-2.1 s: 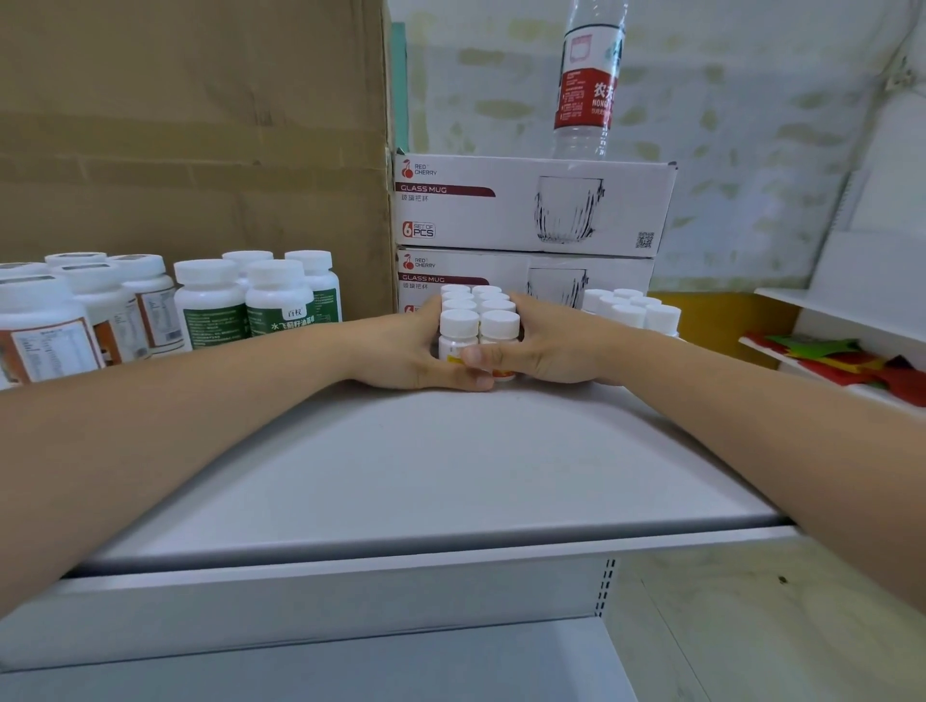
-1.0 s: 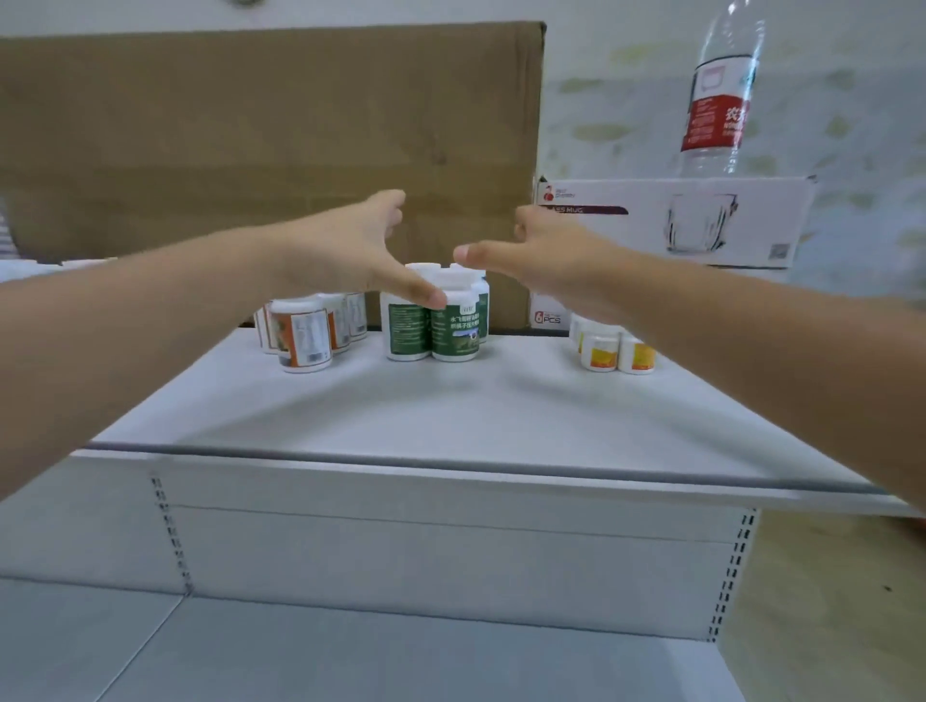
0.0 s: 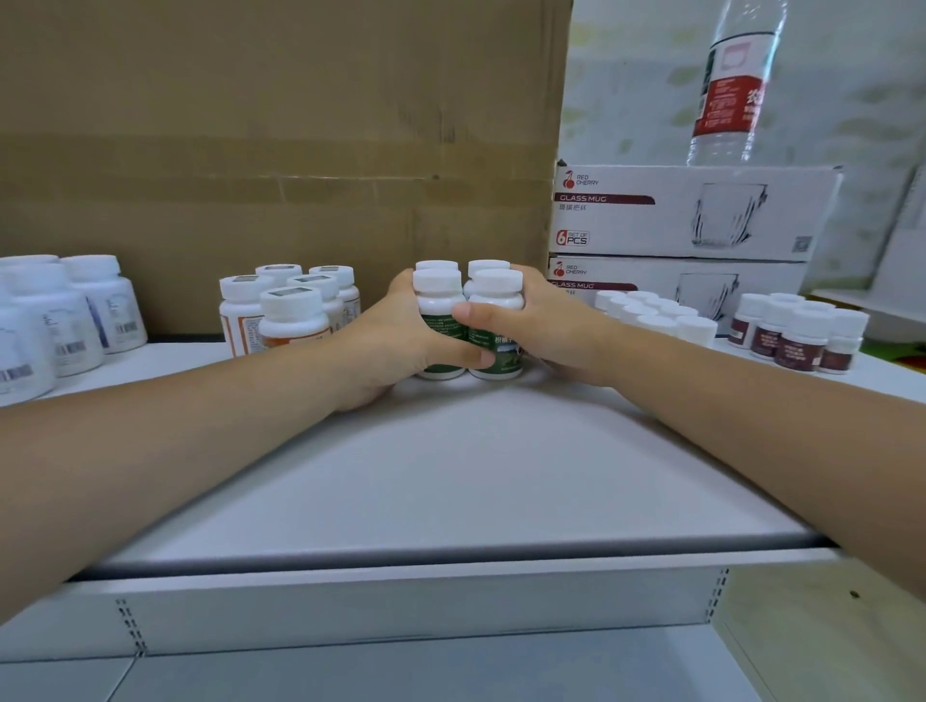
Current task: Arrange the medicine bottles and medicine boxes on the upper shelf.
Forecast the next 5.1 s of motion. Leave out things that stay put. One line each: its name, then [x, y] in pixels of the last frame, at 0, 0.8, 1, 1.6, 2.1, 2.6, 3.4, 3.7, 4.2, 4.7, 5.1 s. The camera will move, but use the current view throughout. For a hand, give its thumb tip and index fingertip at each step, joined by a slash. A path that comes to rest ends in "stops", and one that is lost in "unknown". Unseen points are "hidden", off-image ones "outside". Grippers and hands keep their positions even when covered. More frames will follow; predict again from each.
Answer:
bunch of white bottles with green labels: [469, 321] [475, 320] [497, 305] stops
bunch of white bottles with orange labels: [287, 311] [287, 311] [287, 311] [287, 311] [299, 334] [300, 336] [301, 338] [304, 337] [314, 337] stops
left hand: [494, 371]/[460, 298] [500, 367]/[431, 276] [497, 345]/[402, 207] [264, 330]/[236, 218] [271, 363]/[256, 253] [290, 374]/[254, 260] [286, 370]/[258, 254] [283, 371]/[259, 252] [291, 370]/[259, 247] [264, 345]/[229, 200] outside/[52, 140]
right hand: [451, 317]/[465, 292] [454, 292]/[508, 259] [477, 207]/[539, 186] [283, 198]/[340, 206] [302, 245]/[291, 286] [293, 248]/[261, 296] [293, 248]/[245, 295] [294, 244]/[250, 288] [289, 250]/[297, 271] [302, 193]/[348, 190] outside/[60, 105]

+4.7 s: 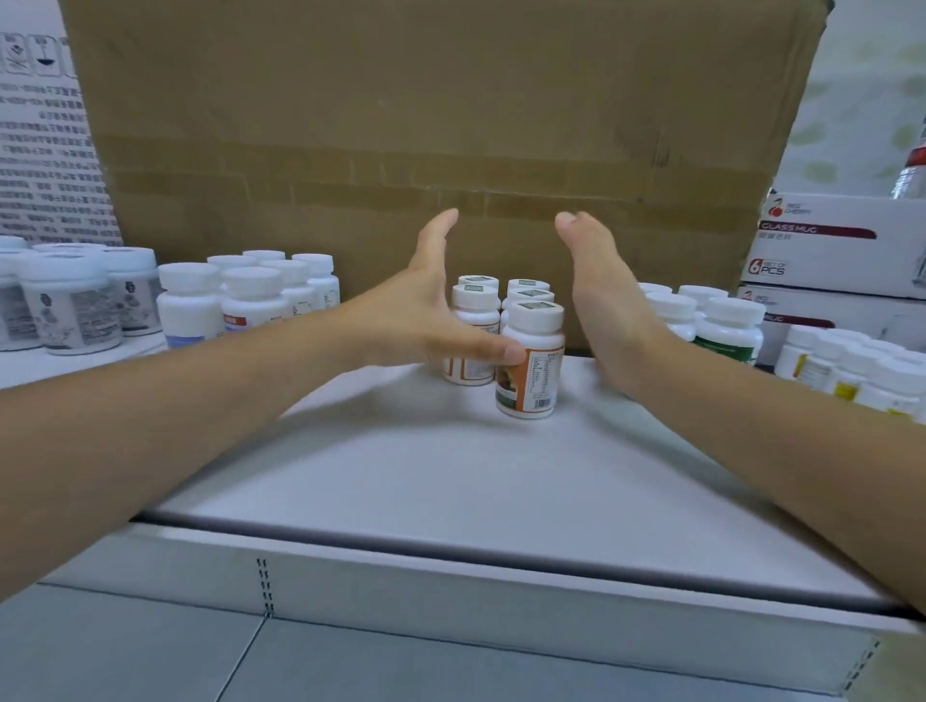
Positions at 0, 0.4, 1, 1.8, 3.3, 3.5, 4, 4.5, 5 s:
bunch of white bottles with blue labels: [246, 297] [246, 297] [258, 323] [265, 325] [291, 320] stops
left hand: [524, 357]/[460, 213] [318, 281]/[348, 157] [184, 338]/[235, 229] [212, 351]/[256, 251] [58, 230]/[132, 113] outside/[62, 109] outside/[23, 164] [7, 313]/[92, 260] [6, 314]/[85, 259]
right hand: [557, 214]/[568, 210] [353, 126]/[375, 127] [239, 239]/[328, 251] [222, 277]/[308, 244] [183, 101]/[278, 83] [27, 28]/[109, 39] [29, 227]/[161, 216] [19, 274]/[155, 238] outside/[161, 238]

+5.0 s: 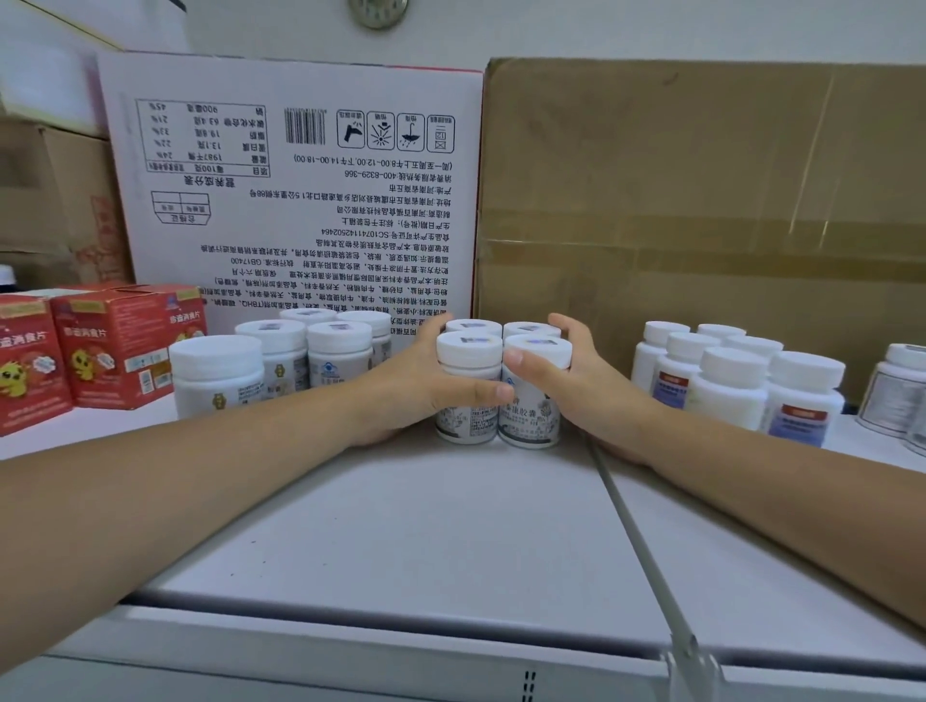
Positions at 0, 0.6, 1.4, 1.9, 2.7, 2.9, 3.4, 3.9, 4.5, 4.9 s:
bunch of white jars with gold labels: [278, 362] [278, 362] [316, 386] [311, 383] [284, 373] stops
left hand: [510, 403]/[487, 334] [425, 274]/[406, 118] [226, 446]/[305, 325] [240, 432]/[294, 317] [315, 326]/[311, 139] [470, 424]/[432, 283] [502, 434]/[468, 336] [500, 427]/[470, 336] [393, 390]/[358, 199] outside/[38, 160]
right hand: [498, 353]/[546, 309] [522, 176]/[539, 137] [328, 298]/[350, 310] [348, 304]/[344, 316] [480, 186]/[491, 187] [532, 278]/[554, 265] [522, 367]/[536, 354] [518, 372]/[528, 348] [446, 255]/[499, 195] [95, 218]/[187, 181]

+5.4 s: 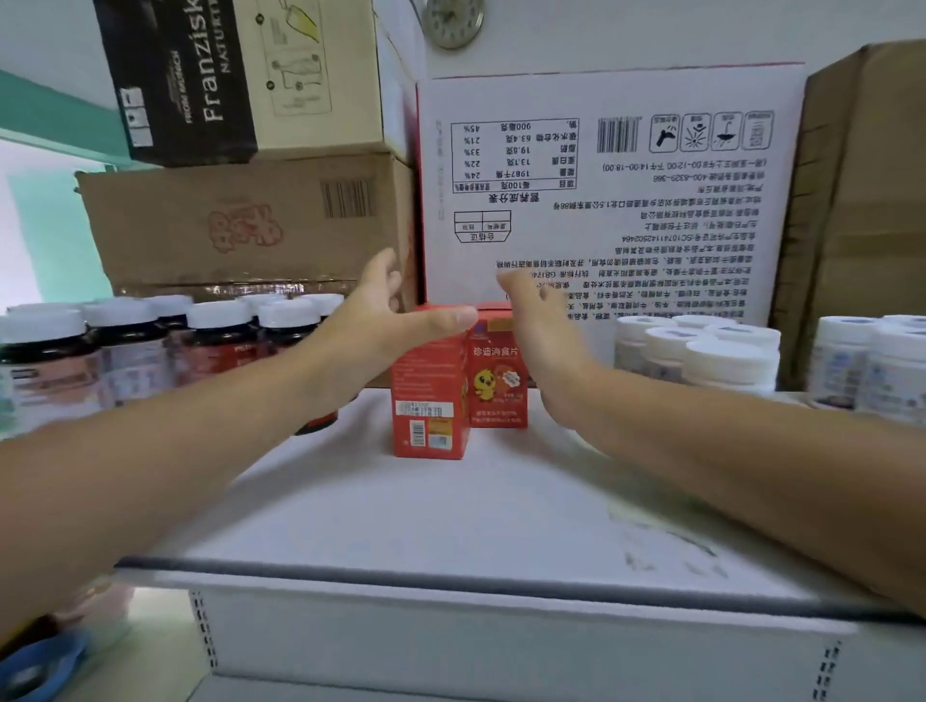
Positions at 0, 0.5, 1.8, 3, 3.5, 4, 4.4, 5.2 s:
bunch of red medicine boxes: [456, 379] [455, 380] [464, 379] [494, 365] stops
bunch of dark bottles with red labels: [263, 344] [263, 344] [263, 344] [263, 344] [263, 344] [275, 364] stops
left hand: [476, 318]/[398, 246] [453, 393]/[464, 334] [457, 402]/[458, 327] [397, 318]/[410, 190] [239, 356]/[203, 236] [238, 385]/[233, 292] [247, 398]/[265, 322] [241, 394]/[266, 326]
right hand: [503, 269]/[520, 291] [480, 309]/[478, 322] [486, 306]/[446, 330] [431, 205]/[454, 168] [285, 267]/[343, 277] [259, 297]/[342, 297] [273, 304]/[310, 304] [273, 301]/[319, 302]

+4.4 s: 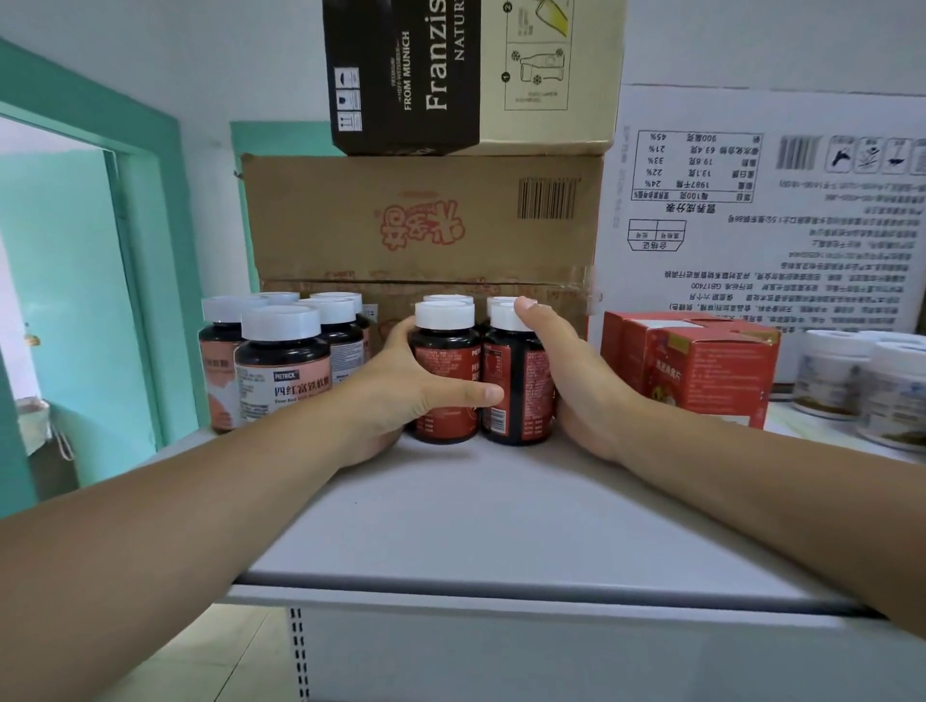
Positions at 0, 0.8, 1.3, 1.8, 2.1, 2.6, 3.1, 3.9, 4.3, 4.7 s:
bunch of dark bottles with pink labels: [282, 362] [282, 362] [282, 362] [282, 362] [282, 362] [282, 362] [282, 362] [259, 379] stops
left hand: [501, 406]/[457, 325] [512, 402]/[455, 329] [514, 404]/[464, 331] [504, 391]/[458, 331] [511, 375]/[442, 311] [446, 278]/[395, 150] [189, 342]/[185, 263] [236, 321]/[272, 316] [226, 314]/[272, 315] [237, 317]/[273, 315]
right hand: [506, 306]/[502, 307] [512, 303]/[509, 305] [516, 303]/[511, 304] [511, 311]/[514, 300] [520, 292]/[550, 278] [536, 172]/[531, 144] [220, 312]/[364, 244] [230, 378]/[319, 314] [229, 385]/[319, 314] [231, 386]/[321, 320]

